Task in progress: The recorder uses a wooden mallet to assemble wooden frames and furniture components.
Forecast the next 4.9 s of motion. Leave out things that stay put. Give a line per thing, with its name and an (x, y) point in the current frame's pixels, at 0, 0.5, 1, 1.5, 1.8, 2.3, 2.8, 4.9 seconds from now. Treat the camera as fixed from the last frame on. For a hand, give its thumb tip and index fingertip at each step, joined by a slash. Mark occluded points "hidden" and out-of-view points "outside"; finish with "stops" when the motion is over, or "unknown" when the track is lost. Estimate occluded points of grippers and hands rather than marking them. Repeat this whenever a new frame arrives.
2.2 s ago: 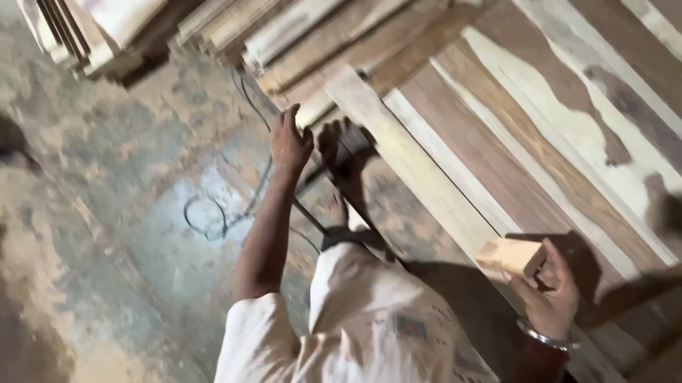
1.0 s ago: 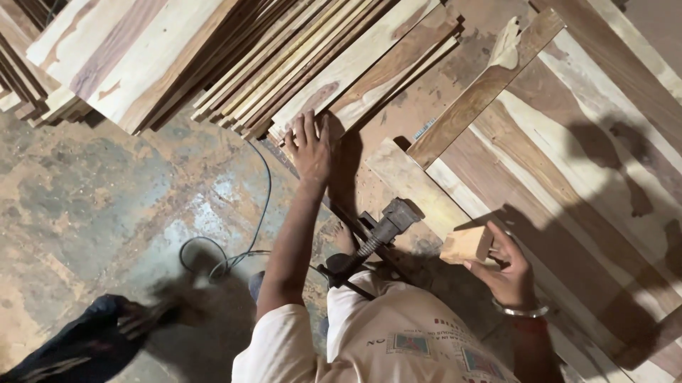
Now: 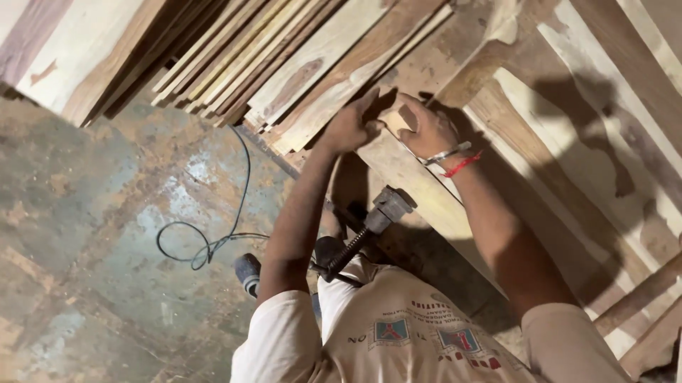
small wooden block: (397, 119) (399, 124) (390, 122) (352, 120) (343, 109) (348, 129) (368, 125) (292, 117)
wooden mallet: (637, 298) (637, 298) (637, 298) (637, 298) (637, 298) (643, 238) (528, 196) hidden
left hand: (381, 129)/(381, 94) (378, 132)/(378, 121) (381, 146)/(371, 108) (354, 146)/(341, 134) (346, 136)/(333, 120) (349, 158)/(332, 138) (360, 153)/(338, 103) (303, 120)/(309, 115)
right hand: (400, 134)/(401, 93) (399, 138)/(398, 100) (390, 139)/(384, 97) (527, 286)/(539, 254) (537, 316)/(544, 295) (591, 283)/(604, 279) (514, 268)/(524, 253) unknown

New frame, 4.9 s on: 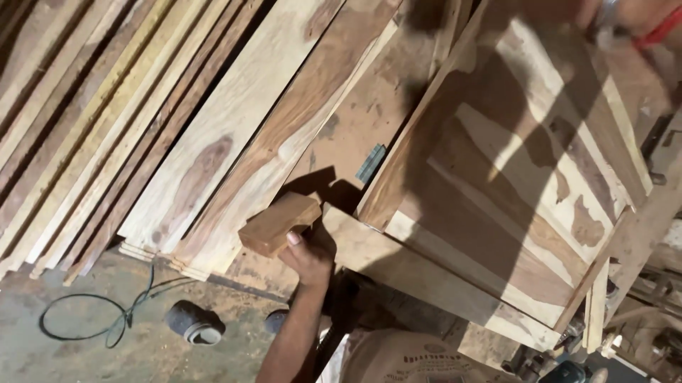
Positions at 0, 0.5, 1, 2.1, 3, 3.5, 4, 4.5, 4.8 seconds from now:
small wooden block: (279, 223) (285, 218) (290, 228) (380, 259) (371, 269) (421, 205) outside outside outside
left hand: (294, 234)/(296, 212) (294, 236)/(283, 213) (302, 225)/(293, 211) (368, 250)/(348, 208) (365, 264)/(351, 226) (405, 210)/(373, 162) (534, 11)/outside (523, 1)/outside outside

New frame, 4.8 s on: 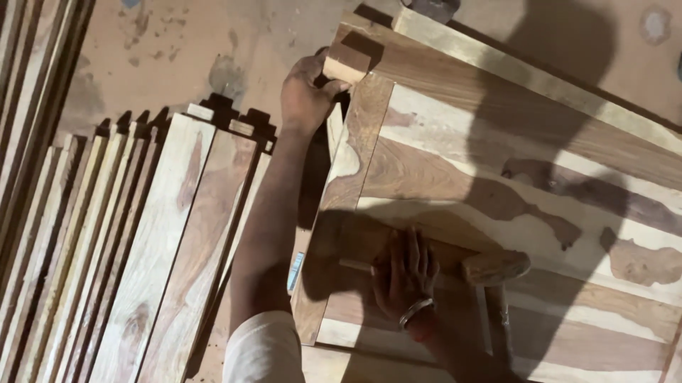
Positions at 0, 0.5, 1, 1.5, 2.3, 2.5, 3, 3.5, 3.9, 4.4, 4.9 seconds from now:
small wooden block: (346, 63) (342, 57) (339, 58) (338, 59) (300, 249) (261, 266) stops
left hand: (345, 83)/(328, 51) (343, 77)/(322, 53) (342, 77)/(323, 52) (339, 78)/(318, 52) (303, 267)/(272, 254) (338, 353)/(318, 340) outside outside/(457, 374) outside/(452, 379) (409, 337)/(373, 312) (413, 337)/(376, 313)
right hand: (376, 263)/(396, 230) (377, 262)/(396, 228) (374, 263)/(393, 227) (373, 260)/(393, 225) (360, 272)/(374, 236) (332, 295)/(347, 245) (496, 343)/(513, 328) (532, 307)/(539, 293) (534, 307)/(538, 302) (534, 303)/(537, 293) (530, 300)/(535, 288)

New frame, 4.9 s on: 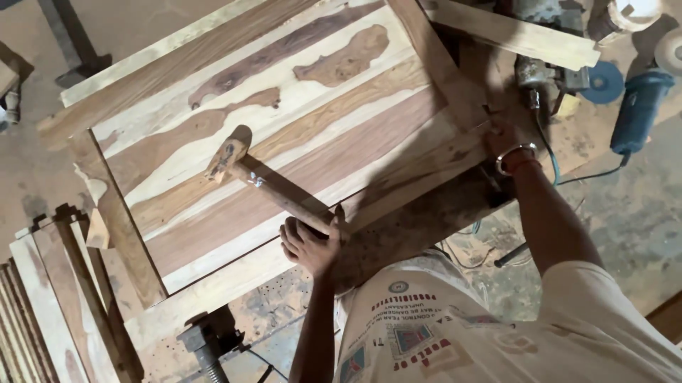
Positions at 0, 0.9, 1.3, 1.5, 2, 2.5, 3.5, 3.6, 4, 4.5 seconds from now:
left hand: (333, 222)/(293, 220) (319, 226)/(282, 223) (318, 223)/(282, 219) (318, 223)/(282, 219) (318, 221)/(279, 215) (321, 217)/(286, 208) stops
right hand: (485, 133)/(488, 118) (472, 141)/(482, 117) (474, 143)/(482, 129) (473, 140)/(481, 126) (464, 150)/(467, 141) (508, 141)/(512, 131) (500, 137)/(505, 132) (497, 132)/(502, 128) (498, 137)/(497, 135) (500, 134)/(504, 131)

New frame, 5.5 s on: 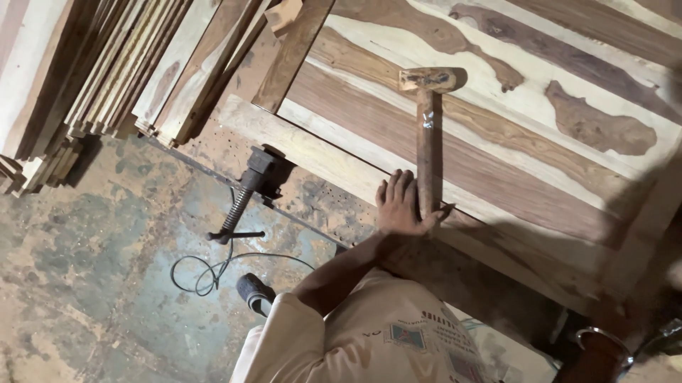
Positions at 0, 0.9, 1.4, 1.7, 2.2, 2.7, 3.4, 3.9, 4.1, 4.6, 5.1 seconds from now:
wooden mallet: (429, 138) (429, 138) (429, 138) (429, 138) (429, 138) (417, 159) (573, 261) (644, 318) outside (663, 319) (646, 321)
left hand: (437, 213)/(410, 178) (277, 115)/(256, 84) (282, 111)/(254, 83) (273, 127)/(259, 119) (246, 159)/(219, 132) (253, 159)/(223, 132) (401, 213)/(414, 184) (501, 262)/(526, 223) (498, 258)/(522, 221) (481, 252)/(513, 220) (482, 252)/(511, 216)
right hand: (596, 281)/(607, 284) (533, 234)/(550, 230) (528, 215)/(546, 209) (550, 180)/(568, 174) (571, 250)/(590, 249) (404, 195)/(428, 174) (517, 293)/(523, 270) (579, 339)/(575, 336) (610, 354)/(608, 337) (591, 347)/(589, 325) (575, 350)/(572, 331)

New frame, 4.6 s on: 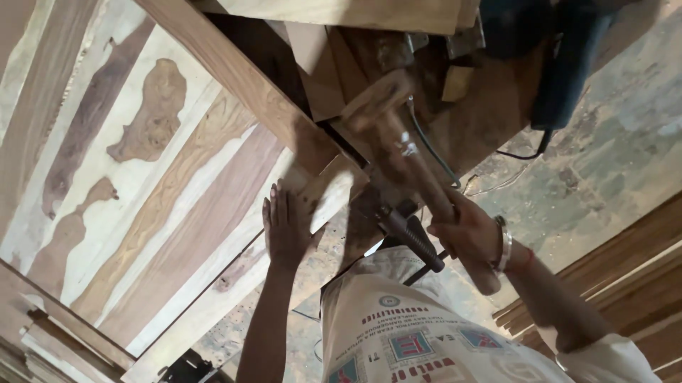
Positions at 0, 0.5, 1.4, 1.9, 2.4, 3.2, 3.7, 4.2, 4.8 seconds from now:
wooden mallet: (416, 165) (422, 169) (414, 164) (357, 95) outside outside outside outside (132, 147)
left hand: (323, 228)/(295, 193) (322, 229)/(288, 195) (320, 229)/(287, 196) (338, 181)/(319, 141) (328, 170)/(332, 148) (315, 163)/(322, 142) (314, 157)/(316, 140) (316, 161)/(319, 136) (324, 159)/(319, 136)
right hand: (431, 228)/(428, 188) (431, 239)/(429, 204) (423, 230)/(423, 196) (374, 164)/(369, 128) outside outside (215, 6)/(221, 15) (201, 53)/(192, 29) outside

